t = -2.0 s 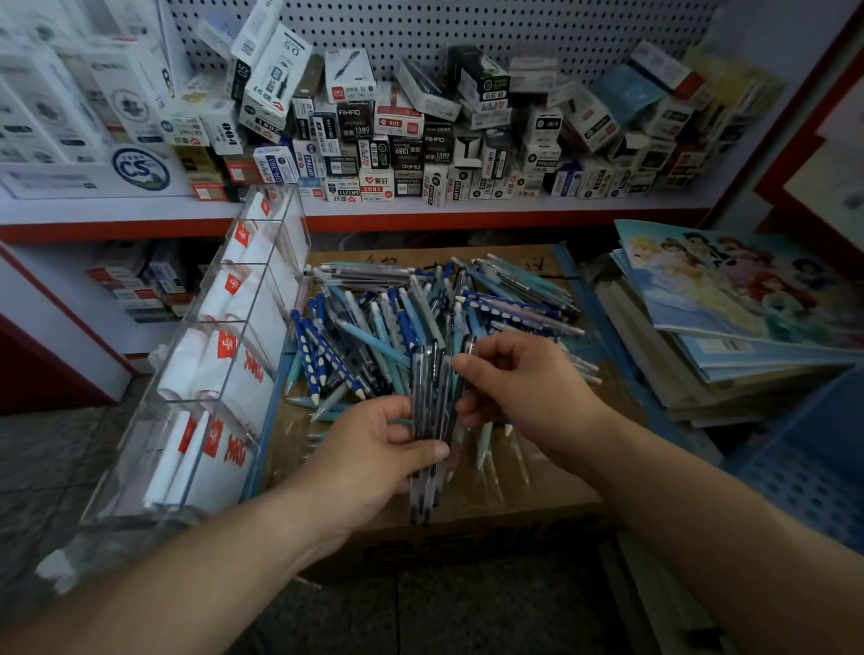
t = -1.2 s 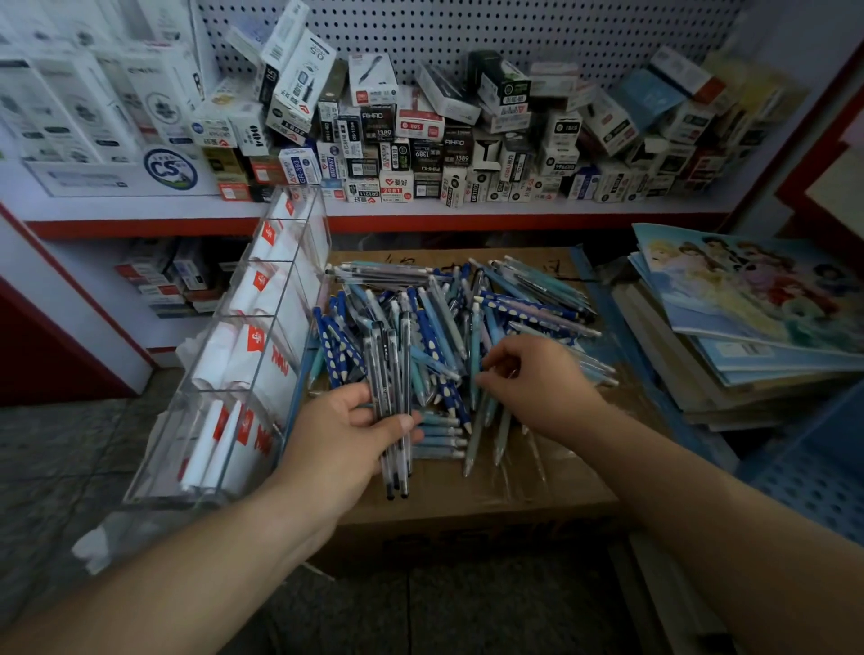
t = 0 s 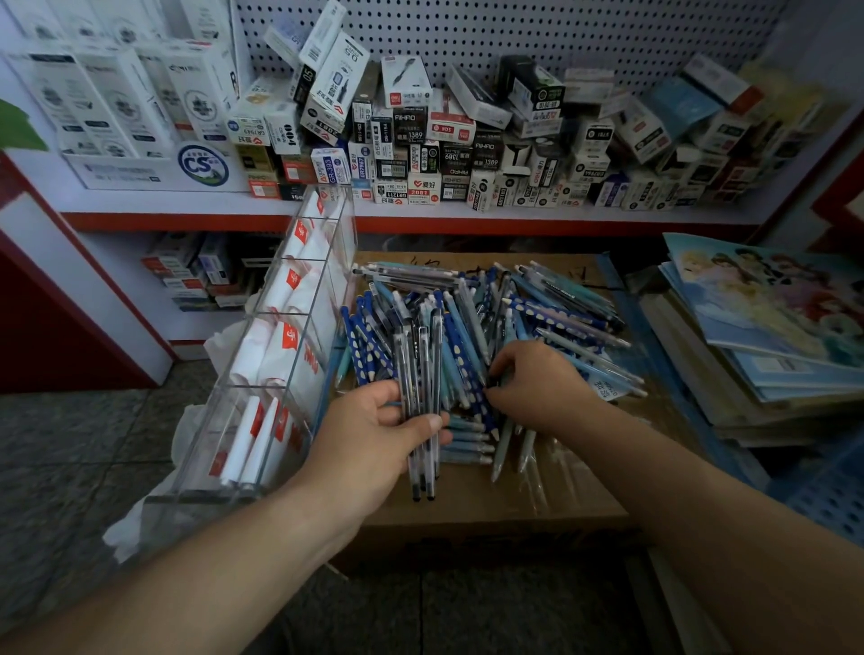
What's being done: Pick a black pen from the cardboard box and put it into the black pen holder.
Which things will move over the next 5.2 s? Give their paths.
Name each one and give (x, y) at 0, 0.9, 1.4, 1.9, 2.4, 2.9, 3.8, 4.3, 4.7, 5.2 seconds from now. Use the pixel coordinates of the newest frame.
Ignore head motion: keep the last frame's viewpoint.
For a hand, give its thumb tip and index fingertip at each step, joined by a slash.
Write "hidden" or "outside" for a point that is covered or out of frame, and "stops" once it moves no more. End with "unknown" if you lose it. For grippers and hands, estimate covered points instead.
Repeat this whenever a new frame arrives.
bunch of black pens: (420, 405) (420, 412) (418, 408) (441, 401) (514, 405) outside outside outside outside outside
black pen: hidden hidden (484, 331) (518, 337) (641, 331) outside hidden hidden hidden hidden
left hand: (435, 420)/(441, 394) (435, 431)/(440, 403) (434, 423)/(438, 398) (460, 417)/(458, 391) (532, 426)/(536, 398) outside outside outside outside outside
right hand: (488, 387)/(489, 379) (484, 376)/(496, 364) (518, 346)/(517, 363) (574, 360)/(571, 360) (668, 408)/(642, 395) outside unknown

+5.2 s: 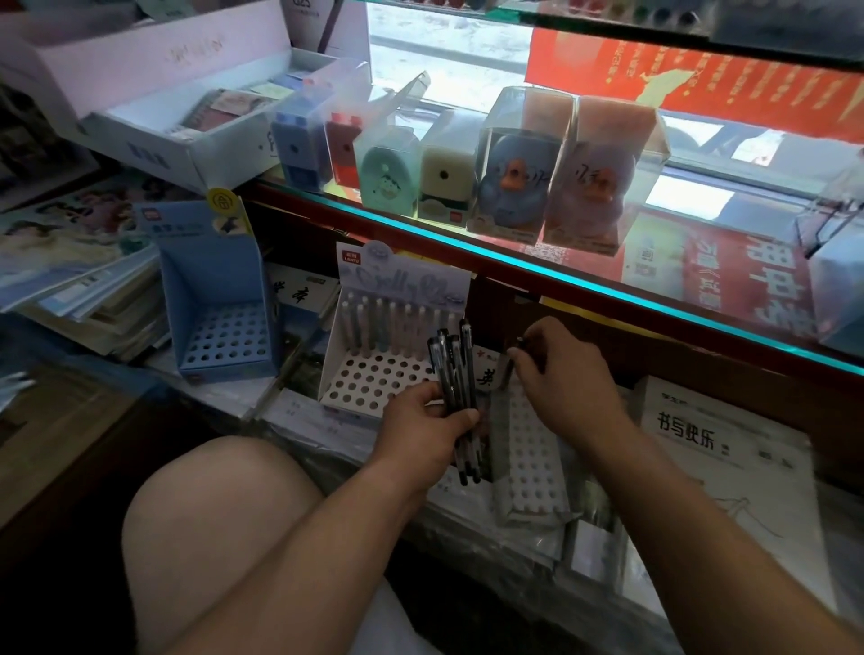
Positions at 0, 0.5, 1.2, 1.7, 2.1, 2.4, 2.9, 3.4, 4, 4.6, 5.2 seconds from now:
bunch of black pens: (458, 398) (459, 396) (456, 401) (458, 404) (465, 403) (487, 409) (460, 402) (465, 406) (469, 406) hidden hidden
black pen: hidden hidden (564, 337) (533, 353) (523, 363) stops
black pen: hidden hidden hidden hidden hidden hidden (543, 354) (532, 368) stops
black pen: hidden hidden hidden hidden hidden hidden hidden hidden (542, 347) (584, 349) (557, 360)
left hand: (475, 415)/(476, 394) (475, 413)/(479, 393) (471, 415)/(477, 394) (475, 417)/(480, 396) (482, 415)/(486, 395) (504, 424)/(511, 402) (480, 412)/(484, 390) (486, 414)/(487, 390) (491, 416)/(500, 390) (488, 413)/(489, 395) (493, 414)/(478, 391)
right hand: (512, 348)/(522, 334) (514, 335)/(522, 331) (581, 292)/(582, 277) (539, 328)/(543, 309) (531, 334)/(536, 322) (494, 342)/(492, 336) (554, 324)/(559, 312) (537, 347)/(543, 338) (563, 308)/(561, 300) (608, 324)/(613, 316) (562, 343)/(570, 323)

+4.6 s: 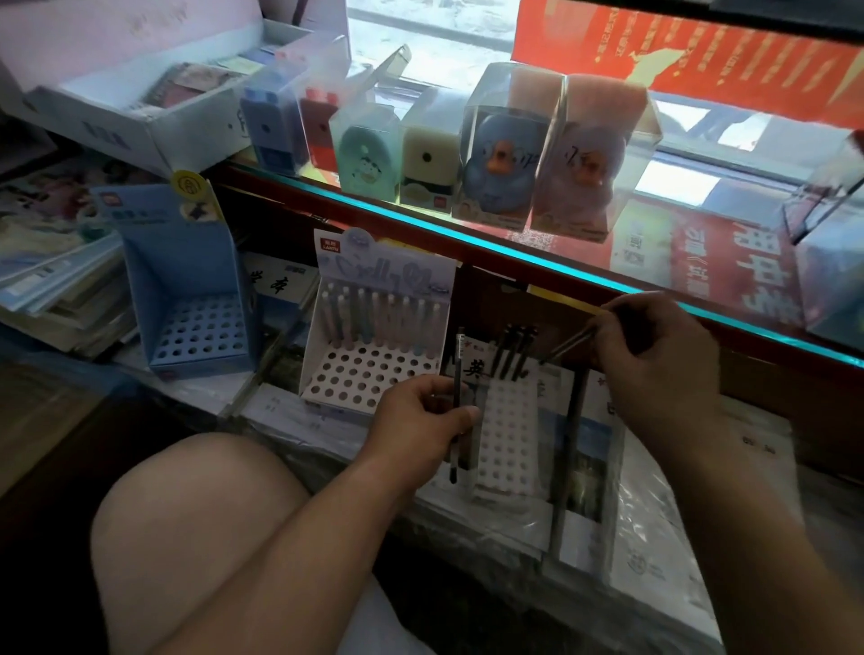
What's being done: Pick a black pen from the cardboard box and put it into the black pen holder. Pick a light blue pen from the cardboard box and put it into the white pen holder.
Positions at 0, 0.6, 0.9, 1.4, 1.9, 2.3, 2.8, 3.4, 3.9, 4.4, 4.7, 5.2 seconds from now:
black pen: (574, 340) (545, 351) (530, 368) (530, 368) (530, 368) (530, 368) hidden hidden hidden hidden hidden hidden
black pen: (456, 402) (462, 404) (470, 398) (500, 393) (519, 348) (510, 349) (499, 357) hidden hidden hidden hidden hidden
left hand: (475, 407)/(476, 389) (480, 408)/(465, 385) (485, 408)/(480, 390) (513, 423)/(502, 394) (496, 437)/(480, 414) (494, 437)/(479, 415) (492, 436)/(481, 416) (445, 374)/(435, 357) outside outside outside outside
right hand: (598, 314)/(603, 305) (551, 334)/(558, 313) (538, 338)/(546, 319) (513, 339)/(510, 325) (531, 326)/(528, 304) (517, 331)/(516, 310) (500, 354)/(507, 344) (470, 357)/(483, 318) (37, 418)/(28, 333) outside outside outside

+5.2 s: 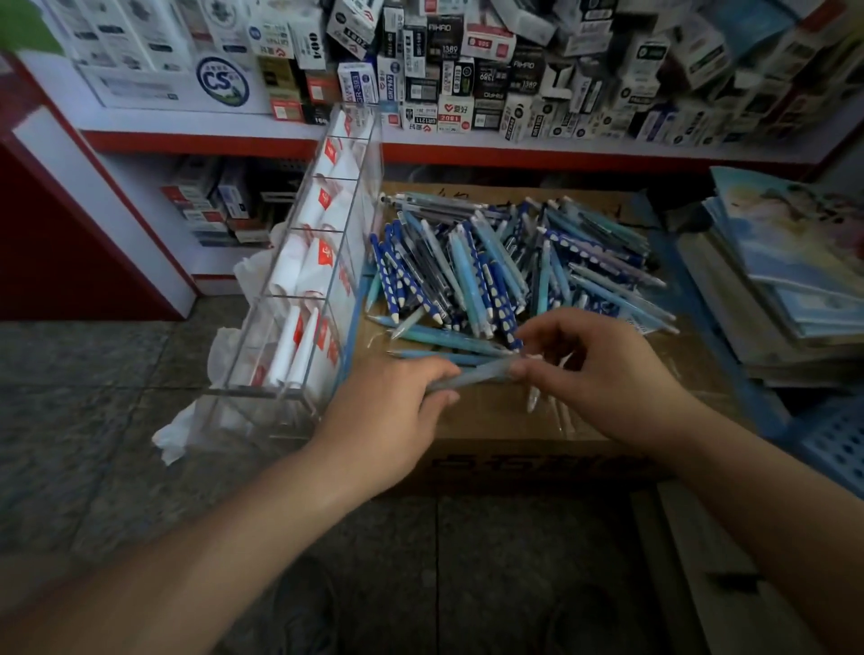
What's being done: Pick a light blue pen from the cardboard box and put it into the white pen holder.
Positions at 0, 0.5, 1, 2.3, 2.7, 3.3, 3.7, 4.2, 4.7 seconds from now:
pale grey pen: (475, 374) (446, 327) (459, 322) (411, 350) (447, 378) (412, 360) (416, 342) (475, 370) (444, 362)
light blue pen: (452, 359) (463, 374) (500, 378) (425, 354) (461, 380) (426, 360) (429, 342) (489, 370) (456, 363)
light blue pen: (468, 363) (468, 363) (468, 363) (494, 347) (470, 391) (437, 364) (441, 348) (503, 375) (472, 366)
teal pen: (445, 339) (445, 339) (445, 339) (445, 339) (445, 339) (463, 358) (503, 333) (510, 390) (478, 372)
translucent grey pen: hidden hidden hidden hidden hidden hidden (556, 373) (564, 358) (571, 344)
left hand: (459, 388)/(467, 373) (438, 369)/(452, 352) (455, 367)/(467, 354) (418, 392)/(436, 380) (463, 426)/(476, 399) (438, 400)/(449, 379) (438, 386)/(454, 364) (495, 421)/(510, 401) (474, 412)/(480, 384)
right hand: (513, 367)/(514, 346) (497, 387)/(506, 370) (532, 333)/(525, 332) (531, 308)/(525, 312) (473, 339)/(470, 335) (480, 366)/(495, 349) (531, 316)/(532, 311) (518, 328)/(518, 324) (554, 366)/(577, 360)

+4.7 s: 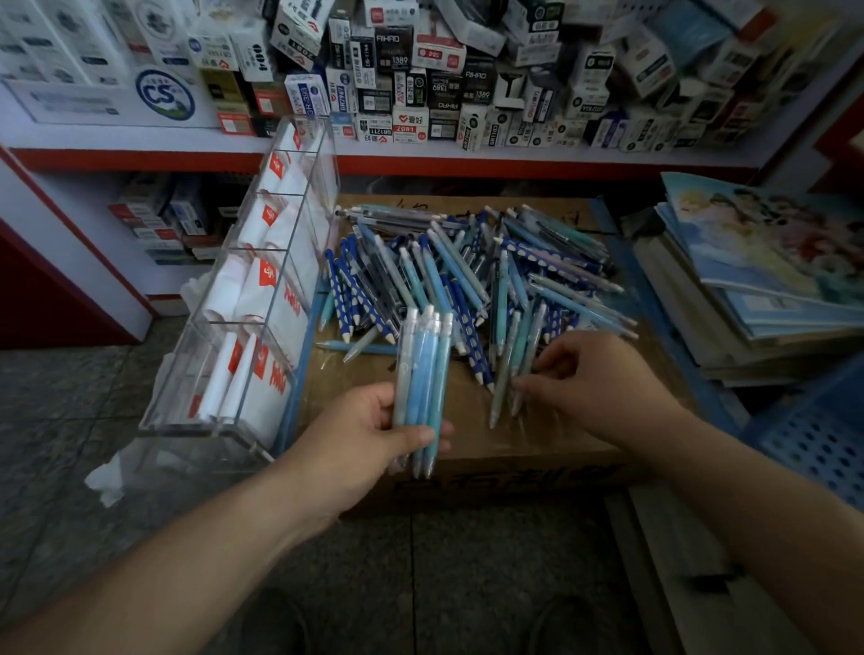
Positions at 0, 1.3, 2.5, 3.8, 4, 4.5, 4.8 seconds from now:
pale grey pen: (405, 378) (685, 400) outside outside outside outside outside
light blue pen: (419, 378) (706, 411) outside outside outside outside outside
light blue pen: (428, 384) (719, 419) outside outside outside outside outside
teal pen: (439, 388) (753, 436) outside outside outside outside outside
translucent grey pen: (528, 357) outside outside outside stops
left hand: (430, 433)/(436, 403) (712, 482)/(726, 445) outside outside outside outside outside
right hand: (513, 380)/(535, 372) outside outside outside outside outside outside

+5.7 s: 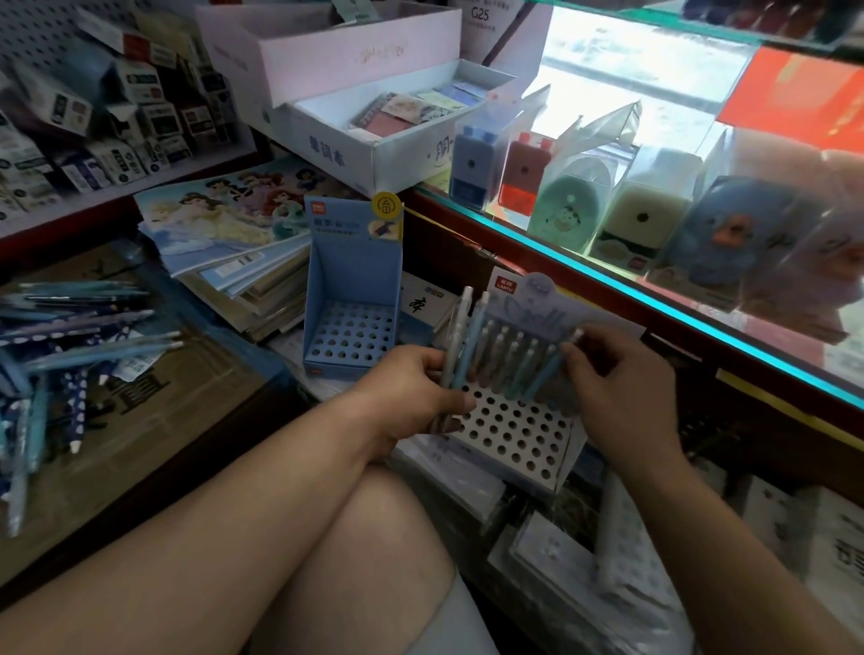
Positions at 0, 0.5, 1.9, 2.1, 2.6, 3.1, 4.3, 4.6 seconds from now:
pale grey pen: (456, 344) (460, 345) (484, 351) (488, 351) (546, 384) (608, 382) (567, 391) (562, 395)
light blue pen: (470, 346) (473, 348) (561, 384) stops
left hand: (472, 405)/(477, 374) (473, 405)/(479, 376) (486, 414)/(494, 383) (488, 412)/(483, 379) (520, 431)/(515, 405) (537, 452)/(529, 402) (519, 458)/(492, 400) (518, 459)/(492, 400)
right hand: (566, 345)/(562, 329) (551, 356)/(555, 340) (570, 366)/(565, 355) (556, 377)/(566, 366) (573, 355)/(563, 352) (621, 364)/(617, 349) (576, 379)/(578, 362) (571, 381)/(576, 368)

